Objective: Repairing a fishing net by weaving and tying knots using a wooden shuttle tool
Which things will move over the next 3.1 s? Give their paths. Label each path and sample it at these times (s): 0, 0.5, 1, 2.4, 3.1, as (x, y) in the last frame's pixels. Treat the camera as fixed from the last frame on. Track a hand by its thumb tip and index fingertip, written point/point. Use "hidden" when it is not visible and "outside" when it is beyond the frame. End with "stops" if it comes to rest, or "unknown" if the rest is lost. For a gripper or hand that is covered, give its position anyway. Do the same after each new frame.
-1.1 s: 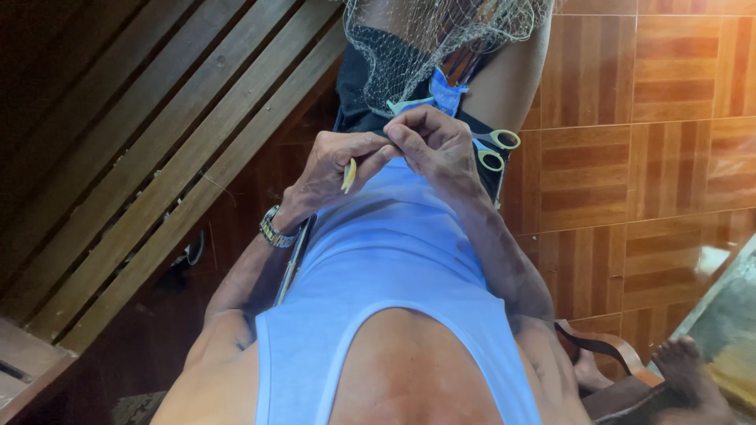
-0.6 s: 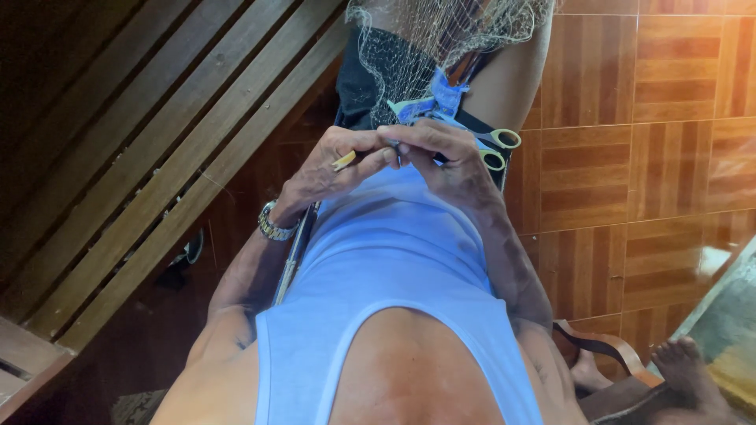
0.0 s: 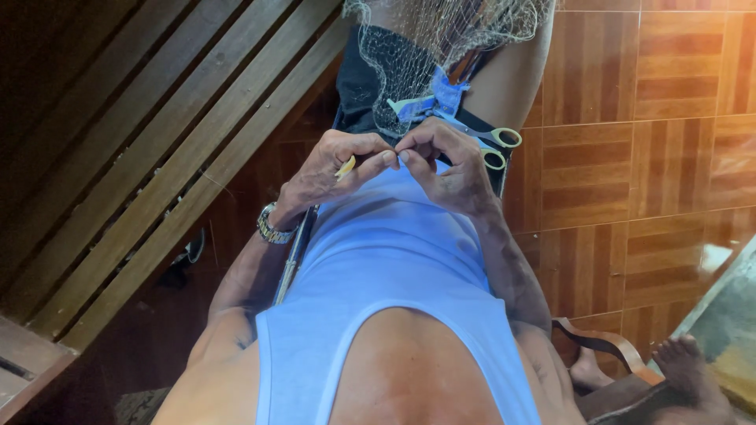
small yellow wooden netting shuttle: (346, 168) (357, 177) (342, 166) (348, 185) (355, 194)
left hand: (396, 151)/(395, 165) (398, 154)/(396, 166) (395, 152)/(395, 164) (363, 160)/(387, 143) (361, 183)/(385, 188)
right hand: (399, 149)/(399, 145) (402, 142)/(393, 137) (402, 148)/(385, 128) (408, 108)/(405, 107) (437, 87)/(434, 88)

